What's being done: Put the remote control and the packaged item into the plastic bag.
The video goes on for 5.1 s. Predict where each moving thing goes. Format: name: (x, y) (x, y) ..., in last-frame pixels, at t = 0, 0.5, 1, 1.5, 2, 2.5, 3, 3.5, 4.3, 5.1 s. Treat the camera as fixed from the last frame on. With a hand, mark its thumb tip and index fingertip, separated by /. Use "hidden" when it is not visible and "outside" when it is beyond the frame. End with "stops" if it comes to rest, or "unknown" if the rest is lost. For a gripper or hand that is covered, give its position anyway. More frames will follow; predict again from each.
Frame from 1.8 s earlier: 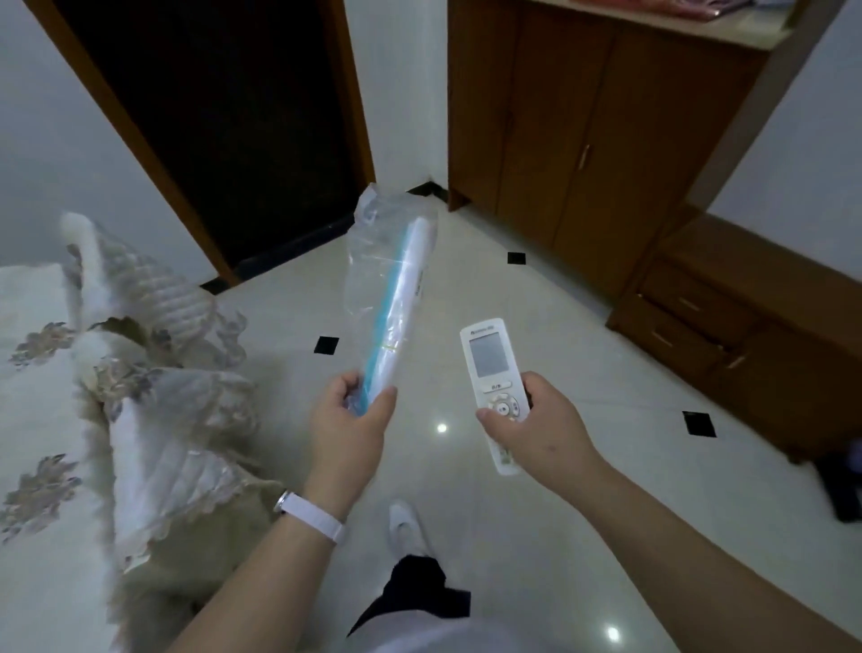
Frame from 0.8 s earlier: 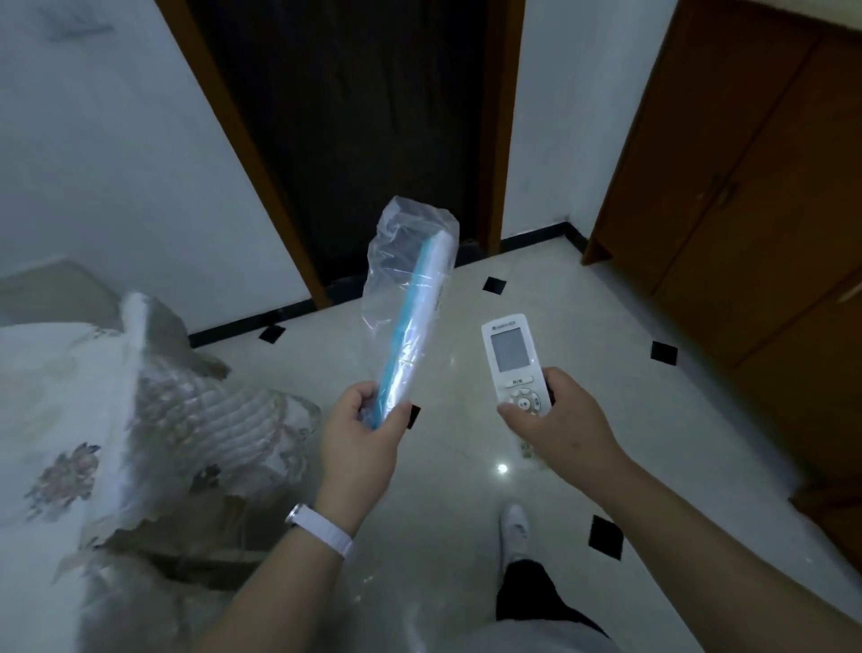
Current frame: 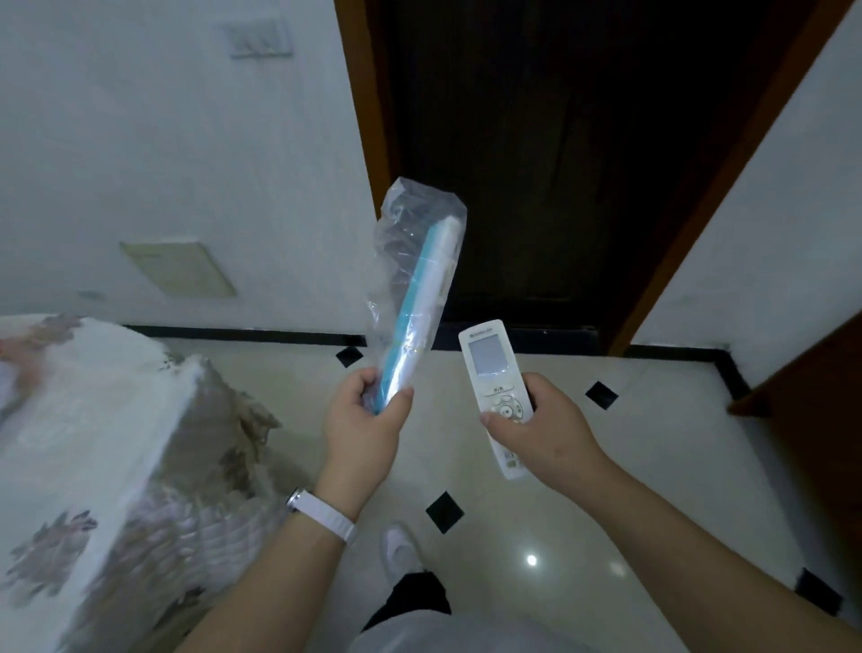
white remote control: (497, 392) (369, 238) (285, 189) (218, 157) (102, 158) outside outside outside outside outside
teal and white item in clear wrapper: (416, 307) (271, 167) (205, 131) (151, 84) (6, 114) outside outside outside outside outside
white roll of cling film: hidden hidden outside outside outside outside outside outside outside (13, 301)
left hand: (407, 388)/(394, 382) (298, 250)/(287, 245) (232, 214)/(222, 212) (185, 171)/(176, 173) (77, 194)/(65, 192) outside outside outside outside outside
right hand: (484, 415)/(496, 398) (357, 254)/(367, 239) (278, 200)/(285, 192) (218, 167)/(220, 158) (104, 169)/(100, 159) (0, 214)/outside outside outside outside outside

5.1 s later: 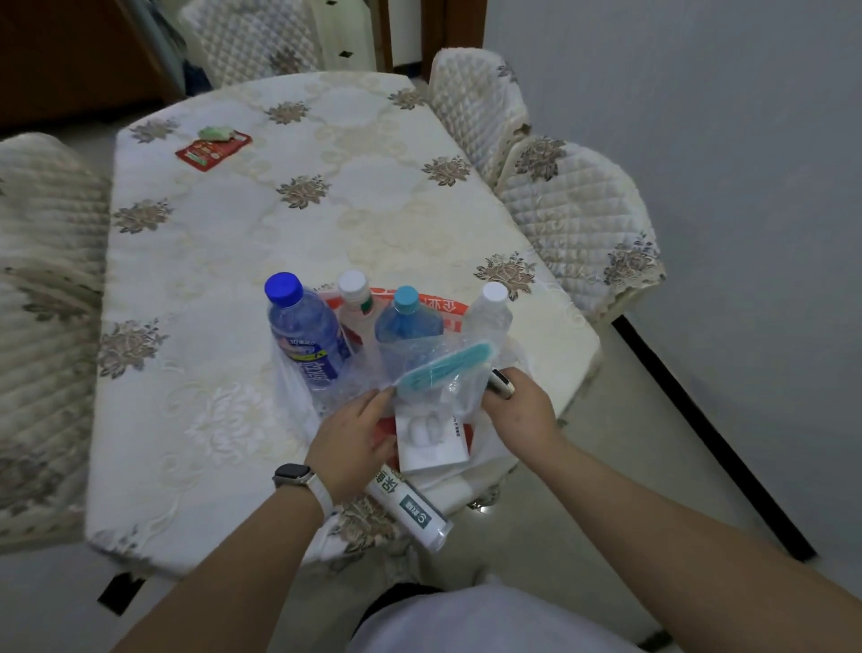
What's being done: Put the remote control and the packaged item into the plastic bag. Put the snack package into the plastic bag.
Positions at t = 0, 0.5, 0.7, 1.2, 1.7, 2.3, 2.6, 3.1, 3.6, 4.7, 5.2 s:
white remote control: (493, 388) (525, 421) (523, 429) (468, 402) (433, 434) (427, 444) (390, 470) (390, 470) hidden hidden hidden
teal and white item in clear wrapper: (439, 372) (427, 402) (427, 402) (427, 402) (427, 402) (427, 402) (427, 402) (427, 402) hidden hidden hidden
white roll of cling film: (404, 505) (404, 507) (405, 506) (395, 416) (409, 395) (391, 411) (391, 411) (391, 411) hidden hidden hidden
left hand: (391, 442)/(391, 389) (362, 517)/(383, 469) (376, 527)/(388, 479) (371, 439)/(364, 400) (392, 416)/(393, 381) (372, 465)/(362, 423) (310, 540)/(289, 494) outside outside outside outside
right hand: (481, 385)/(487, 392) (549, 404)/(549, 407) (549, 412)/(543, 410) (495, 390)/(488, 388) (459, 424)/(475, 426) (466, 444)/(472, 420) (383, 499)/(389, 457) outside/(68, 585) outside outside outside

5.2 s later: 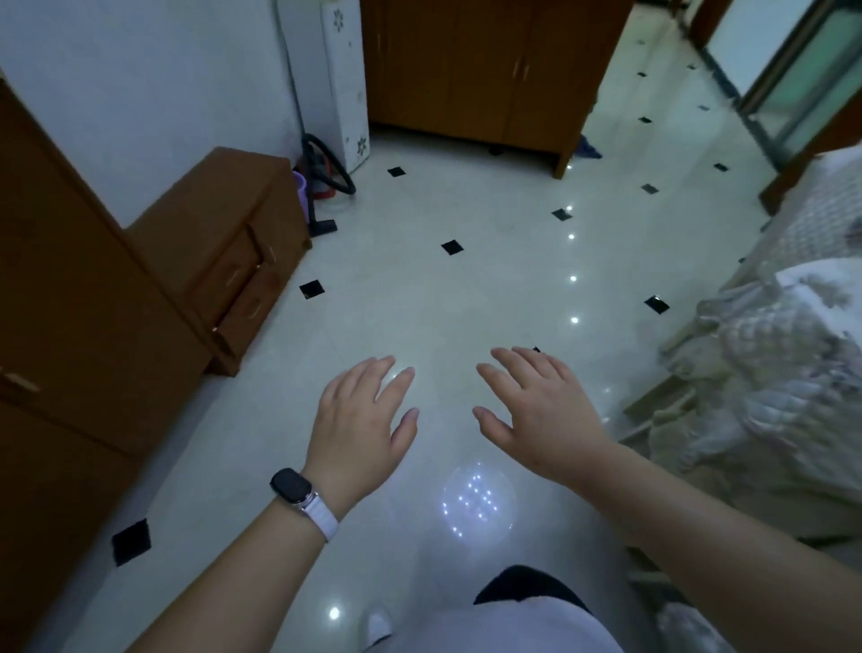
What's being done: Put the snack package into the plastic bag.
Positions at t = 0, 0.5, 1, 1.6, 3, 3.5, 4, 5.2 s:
left hand: (407, 409)/(401, 375) (514, 267)/(509, 250) (579, 183)/(579, 174) (642, 129)/(649, 126) outside outside outside outside
right hand: (484, 406)/(491, 372) (557, 279)/(565, 267) (620, 194)/(629, 192) (676, 146)/(693, 152) outside outside outside outside

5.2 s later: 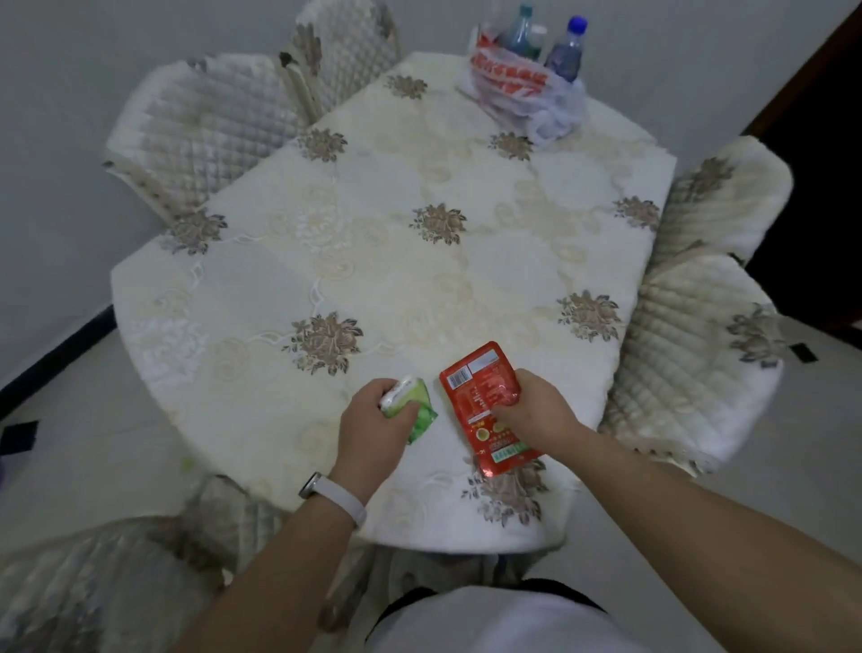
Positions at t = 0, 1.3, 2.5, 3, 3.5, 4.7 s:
red snack pouch: (490, 408) outside outside outside outside outside
small green packet: (409, 405) outside outside outside (852, 101) (670, 9)
left hand: (416, 401)/(410, 394) outside outside outside outside outside
right hand: (493, 405)/(497, 392) outside outside outside outside outside

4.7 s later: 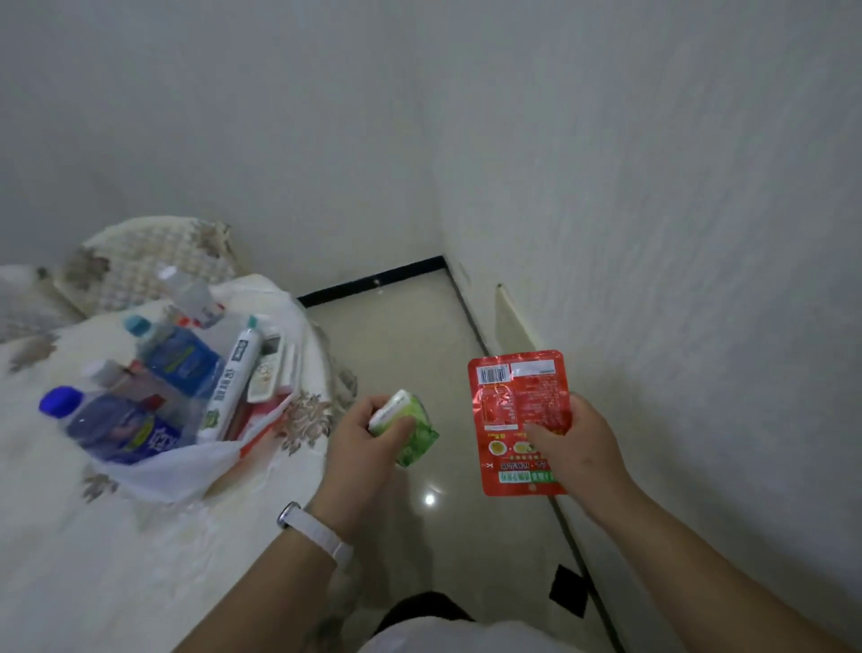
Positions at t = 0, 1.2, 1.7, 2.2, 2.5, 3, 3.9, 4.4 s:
red snack pouch: (521, 423) (214, 307) (231, 341) stops
small green packet: (405, 425) (165, 374) (177, 387) (179, 394) stops
white plastic bag with red print: (202, 438) (202, 438) (202, 438) (265, 401) (272, 402) (259, 384) (230, 373) (271, 393)
left hand: (409, 419)/(404, 409) (165, 374)/(156, 370) (198, 401)/(174, 404) (285, 403)/(260, 401) (285, 418)/(284, 420) (257, 392)/(262, 402) (231, 402)/(234, 394) (286, 413)/(284, 407)
right hand: (522, 417)/(532, 401) (217, 305)/(211, 298) (220, 331)/(206, 325) (268, 319)/(261, 317) (316, 329)/(294, 330) (286, 307)/(288, 302) (230, 276)/(231, 281) (277, 310)/(279, 307)

